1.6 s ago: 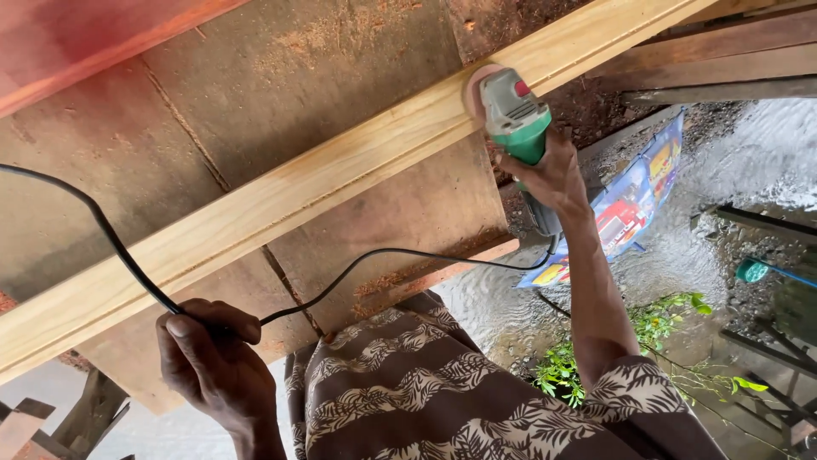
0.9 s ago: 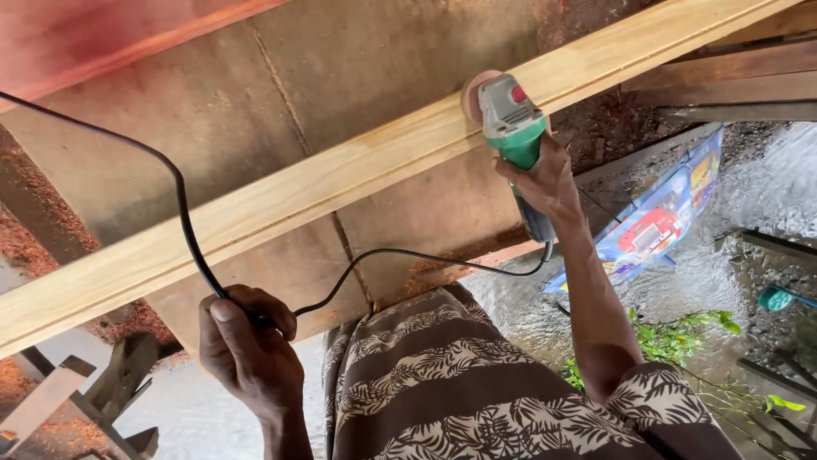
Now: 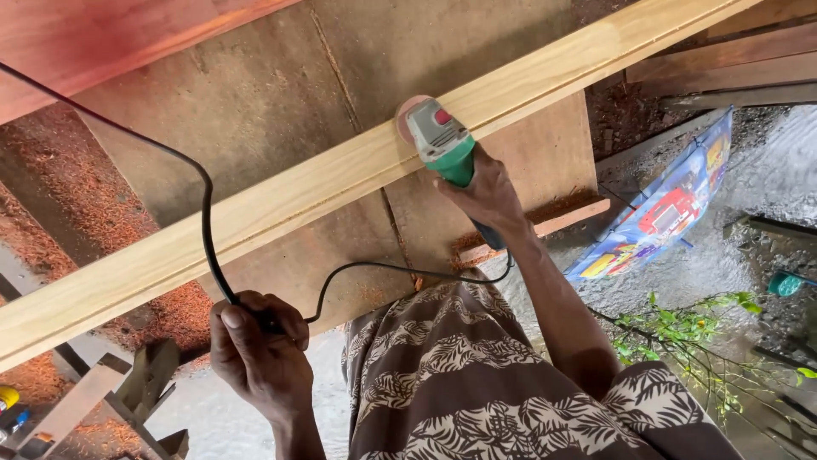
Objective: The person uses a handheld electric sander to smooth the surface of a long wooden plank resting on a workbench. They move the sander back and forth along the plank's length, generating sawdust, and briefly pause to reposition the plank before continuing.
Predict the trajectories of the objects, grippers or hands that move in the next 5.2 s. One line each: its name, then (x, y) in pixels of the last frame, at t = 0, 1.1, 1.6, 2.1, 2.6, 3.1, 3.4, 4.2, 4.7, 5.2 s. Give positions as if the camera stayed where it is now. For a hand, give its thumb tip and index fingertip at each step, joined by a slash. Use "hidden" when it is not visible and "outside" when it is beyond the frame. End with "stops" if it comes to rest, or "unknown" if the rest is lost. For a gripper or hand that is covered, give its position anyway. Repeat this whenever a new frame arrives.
green and grey electric sander: (448, 153) (553, 129) (629, 95) (684, 70) (748, 101) (668, 117) (603, 116) (567, 115) (639, 86) (700, 62)
black power cord: (227, 291) (427, 177) (561, 113) (588, 95) (494, 53) (403, 120) (368, 181) (401, 145) (433, 129) (449, 129)
left hand: (231, 313)/(267, 313) (435, 195)/(455, 195) (568, 130)/(578, 128) (596, 106)/(598, 106) (501, 115)/(507, 70) (420, 166)/(400, 138) (379, 170)/(393, 165) (415, 140)/(421, 154) (448, 117)/(453, 146) (469, 121)/(459, 139)
right hand: (436, 183)/(456, 141) (551, 157)/(568, 121) (626, 129)/(635, 103) (676, 104)/(686, 81) (709, 121)/(732, 107) (643, 137)/(665, 123) (593, 140)/(614, 125) (564, 136)/(580, 116) (640, 112)/(655, 80) (687, 88)/(699, 62)

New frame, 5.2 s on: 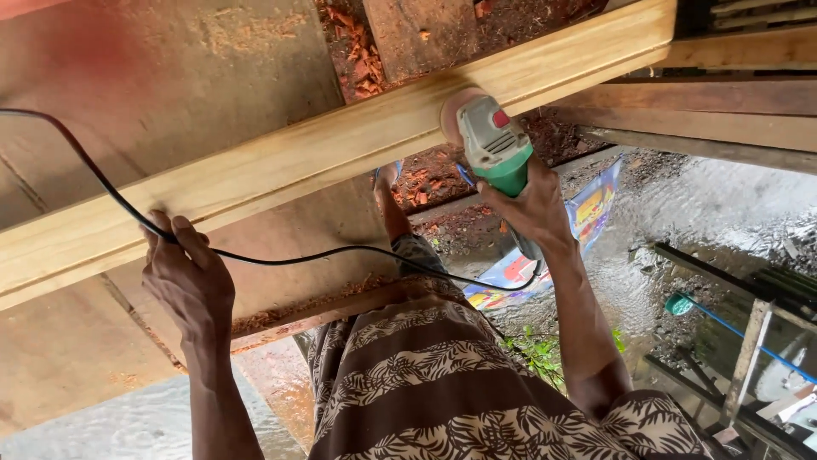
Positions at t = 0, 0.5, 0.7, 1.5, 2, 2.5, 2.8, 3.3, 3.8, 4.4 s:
green and grey electric sander: (500, 158) (534, 134) (491, 137) (340, 177) (265, 212) (381, 177) (463, 147) (562, 107) (623, 85) (682, 71)
black power cord: (153, 227) (173, 226) (161, 237) (42, 310) (33, 320) (164, 255) (251, 206) (324, 169) (333, 155) (330, 154)
left hand: (173, 223)/(193, 227) (191, 218)/(196, 206) (178, 229)/(184, 209) (54, 310)/(92, 264) (38, 318)/(80, 267) (180, 253)/(206, 223) (268, 202)/(277, 188) (346, 159)/(332, 143) (357, 154)/(358, 168) (347, 149)/(361, 191)
right hand: (481, 189)/(505, 156) (501, 160)/(527, 143) (467, 172)/(495, 148) (326, 213)/(351, 177) (268, 245)/(281, 215) (379, 209)/(397, 176) (459, 177)/(481, 149) (551, 138)/(571, 112) (602, 117)/(620, 94) (650, 99)/(663, 90)

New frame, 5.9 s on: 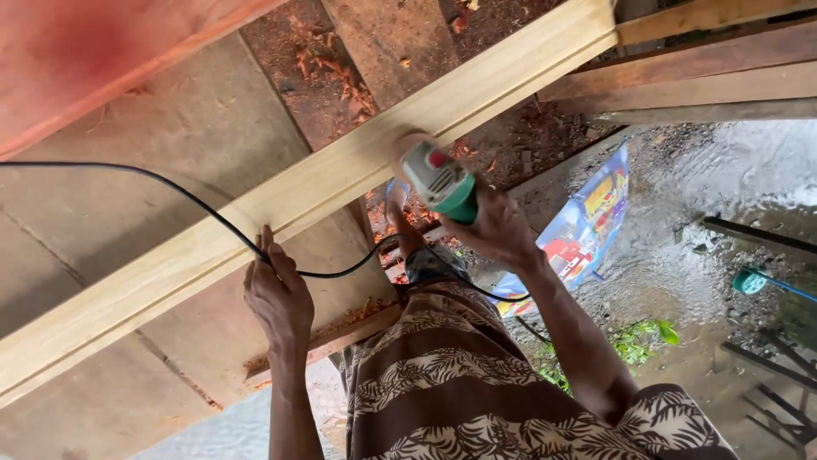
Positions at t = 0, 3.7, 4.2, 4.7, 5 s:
green and grey electric sander: (444, 187) hidden hidden (749, 340) (807, 346)
black power cord: (255, 249) (143, 279) stops
long pale wooden plank: hidden (248, 27) (293, 178) (254, 193) (344, 191)
left hand: (272, 251)/(269, 230) (114, 133)/(51, 24) (193, 292)/(130, 229) (119, 336)/(55, 291) (146, 329)/(74, 273)

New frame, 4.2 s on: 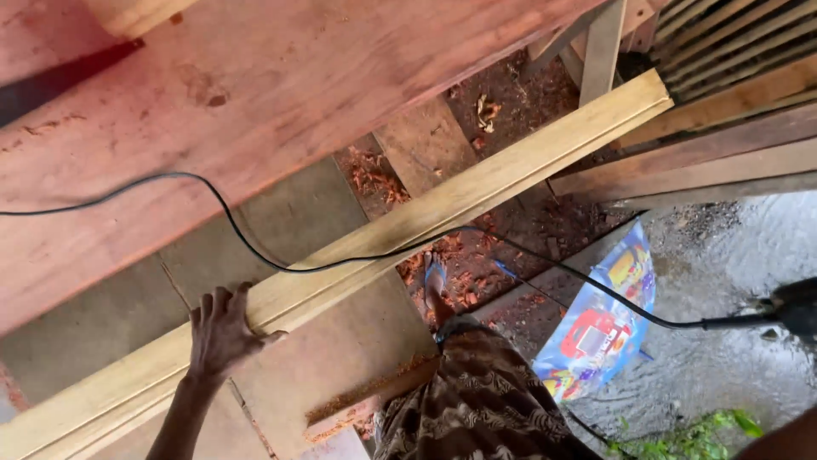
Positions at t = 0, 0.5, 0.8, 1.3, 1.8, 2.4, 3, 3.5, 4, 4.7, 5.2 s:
green and grey electric sander: hidden (758, 351) (759, 315) (567, 244) (449, 266) (466, 255) (534, 218) (578, 189) (628, 162) (524, 228) (451, 273)
black power cord: (300, 270) (300, 270) (300, 270) (266, 339) (309, 329) (334, 270) (419, 199) (470, 175) (486, 164) (352, 251) (221, 365)
long pale wooden plank: (351, 262) (319, 274) (383, 277) stops
left hand: (283, 337)/(249, 284) (216, 381)/(182, 338) (247, 365)/(208, 315) (324, 348)/(315, 349) (344, 397)/(323, 365) (361, 360)/(385, 357) (415, 294)/(421, 307) (444, 258)/(443, 275) (456, 247)/(453, 267) (377, 336)/(393, 343) (290, 427)/(318, 419)

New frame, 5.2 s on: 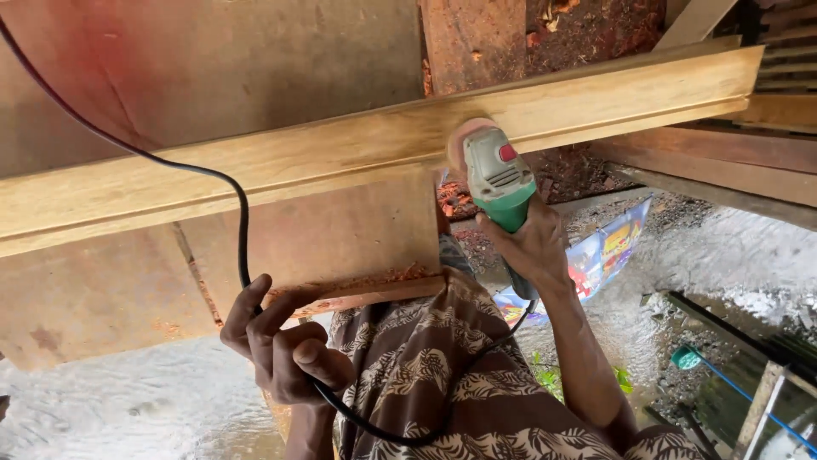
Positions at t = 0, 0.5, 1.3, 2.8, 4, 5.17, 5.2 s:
green and grey electric sander: (500, 189) (439, 194) (337, 208) (457, 163) (595, 140) (710, 118) (718, 115)
black power cord: (245, 279) (128, 327) (59, 363) (288, 248) (474, 175) (581, 138) (582, 137)
left hand: (298, 353)/(322, 335) (174, 412)/(225, 380) (89, 456)/(167, 414) (343, 328)/(365, 321) (540, 231)/(521, 250) (634, 182)/(591, 210) (635, 180)/(592, 209)
right hand: (481, 218)/(513, 188) (421, 229)/(457, 197) (325, 244)/(354, 207) (452, 197)/(472, 169) (588, 168)/(605, 145) (692, 149)/(711, 135) (699, 150)/(721, 131)

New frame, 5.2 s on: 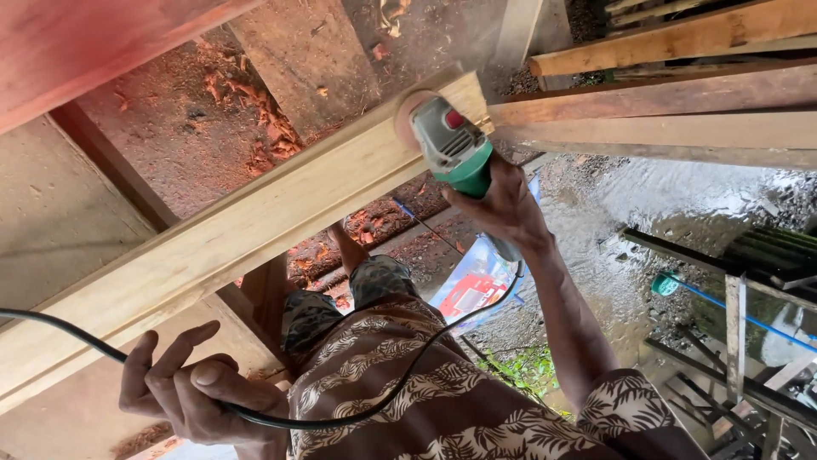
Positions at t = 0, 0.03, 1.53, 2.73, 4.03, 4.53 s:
green and grey electric sander: (456, 153) (459, 150) (318, 258) (132, 363) (342, 400) (232, 394)
black power cord: (121, 355) (121, 355) outside outside (215, 394) outside
left hand: (193, 383)/(230, 378) (194, 380)/(231, 377) outside outside (300, 445)/(305, 427) outside
right hand: (447, 191)/(468, 167) (452, 191)/(471, 162) (301, 297)/(319, 261) (129, 400)/(150, 366) (306, 411)/(350, 402) (210, 427)/(248, 384)

